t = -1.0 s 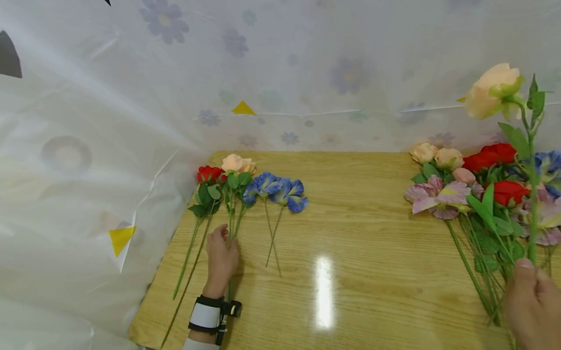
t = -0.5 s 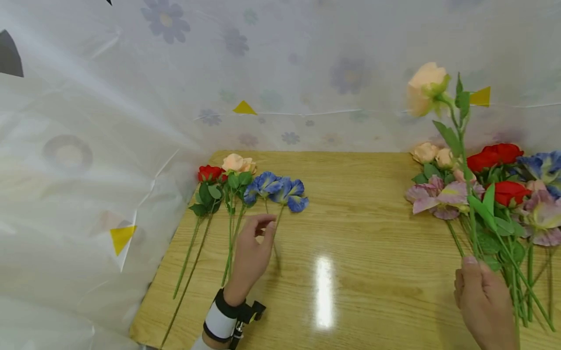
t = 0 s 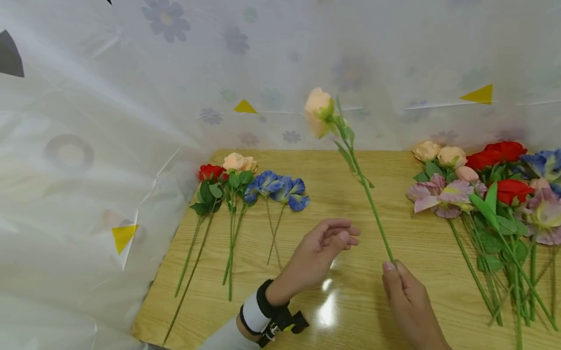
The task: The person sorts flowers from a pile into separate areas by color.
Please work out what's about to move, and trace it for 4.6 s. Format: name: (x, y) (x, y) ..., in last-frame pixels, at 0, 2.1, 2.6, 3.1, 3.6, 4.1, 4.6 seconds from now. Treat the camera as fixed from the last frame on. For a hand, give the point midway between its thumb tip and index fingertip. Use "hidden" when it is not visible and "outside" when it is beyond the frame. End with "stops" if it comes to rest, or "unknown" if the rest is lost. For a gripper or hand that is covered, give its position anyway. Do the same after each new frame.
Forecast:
peach rose: (359, 175) (235, 191) (238, 198) (244, 201) (241, 197) (246, 198) (250, 203)
pink tulip: (496, 223) hidden hidden (558, 222) (542, 217) (518, 211) (484, 206)
left hand: (353, 228) (246, 225) (242, 230) (244, 229) (238, 224) (243, 222) (258, 222)

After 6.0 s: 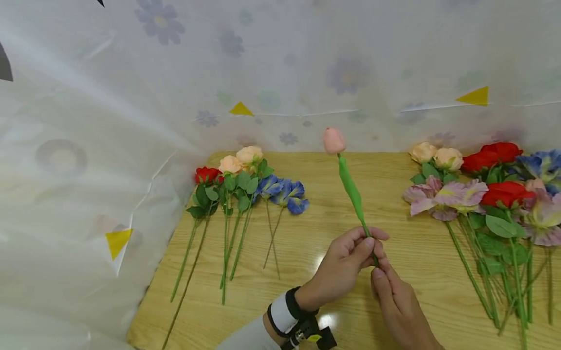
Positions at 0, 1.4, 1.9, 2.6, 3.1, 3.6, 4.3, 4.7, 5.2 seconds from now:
pink tulip: (357, 204) (318, 221) (321, 226) (320, 226) stops
red rose: (512, 237) hidden hidden (543, 215) (470, 207) (397, 197) (341, 187) (289, 175) (216, 187)
left hand: (384, 238) (328, 237) (324, 239) (324, 239) (329, 235) (366, 239) (361, 234) (298, 217) (230, 221)

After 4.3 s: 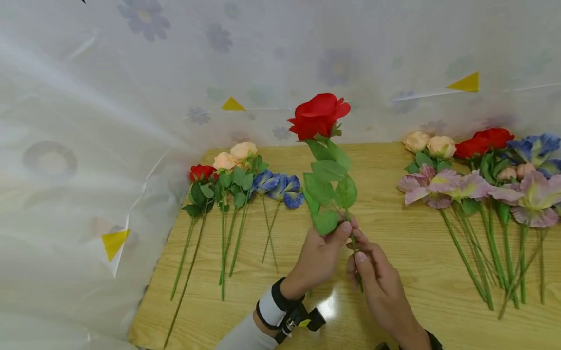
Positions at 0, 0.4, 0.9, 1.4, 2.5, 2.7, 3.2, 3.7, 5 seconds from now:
red rose: (335, 180) (282, 170) (209, 183) (188, 202) (195, 209) (195, 209) (192, 213) stops
peach rose: (432, 171) (432, 171) (432, 171) (429, 168) (435, 175) (443, 175) (519, 160) (523, 140) (296, 140)
left hand: (356, 226) (294, 211) (226, 218) (196, 230) (187, 236) (188, 236) (181, 230) (195, 209) (332, 222)
right hand: (358, 250) (412, 237) (468, 267) (472, 277) (500, 264) (503, 260) (527, 254) (514, 255) (343, 251)

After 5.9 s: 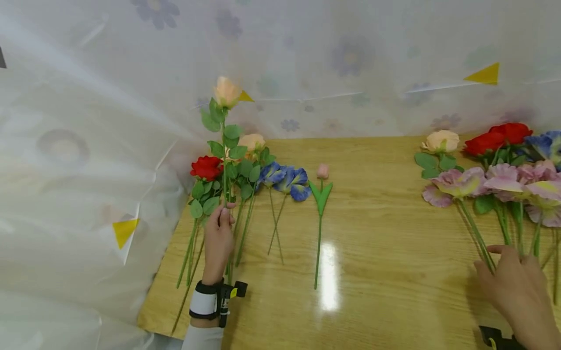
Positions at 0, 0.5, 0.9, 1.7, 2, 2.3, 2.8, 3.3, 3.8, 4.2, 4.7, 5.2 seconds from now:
peach rose: (224, 170) (216, 183) (221, 187) (240, 187) (244, 192) stops
peach rose: (451, 172) (451, 172) (454, 175) (489, 164) (523, 162) (549, 162) (553, 134) (514, 145) (420, 140) (370, 141) (341, 148) (310, 143)
pink iris: (456, 191) (456, 191) (465, 184) (508, 179) (542, 177) (542, 220) (543, 289) stops
left hand: (235, 208) (225, 215) (227, 219) (228, 218) (231, 219) (234, 218) (237, 212) (266, 205) (335, 217) (363, 218) (375, 222) (336, 212)
right hand: (490, 258) (497, 279) (515, 265) (531, 258) (538, 255) (542, 252) (540, 254) (501, 250) (427, 250) (392, 254) (371, 261) (376, 239)

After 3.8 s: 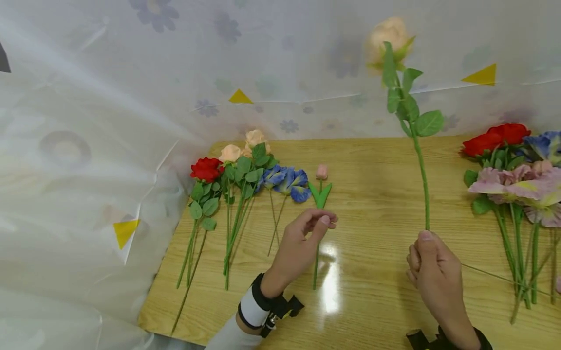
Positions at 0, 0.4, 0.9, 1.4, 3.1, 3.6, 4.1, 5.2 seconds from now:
peach rose: (415, 141) (366, 141) (338, 148) (307, 144) (186, 194) (195, 199) (204, 203) (204, 203)
pink iris: (539, 289) (539, 289) (539, 289) (539, 289) hidden hidden hidden (405, 194)
left hand: (334, 217) (362, 219) (373, 223) (335, 213) (197, 226) (195, 231) (198, 236) (353, 233)
right hand: (426, 250) (390, 254) (370, 261) (375, 240) unknown

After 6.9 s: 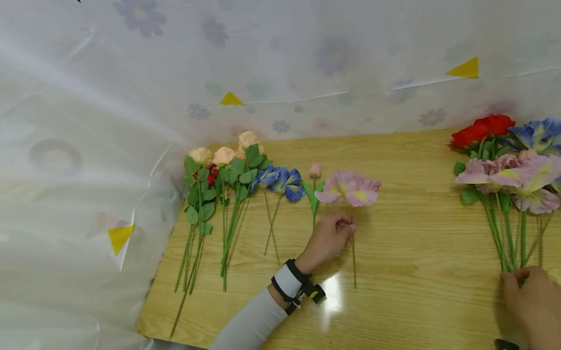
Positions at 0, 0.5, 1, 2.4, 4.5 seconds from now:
pink iris: (352, 207) (350, 211) (353, 209) (359, 198) (359, 198)
pink iris: hidden hidden (552, 157) (430, 149) (352, 175)
left hand: (359, 226) (359, 230) (361, 228) (403, 223) (367, 220)

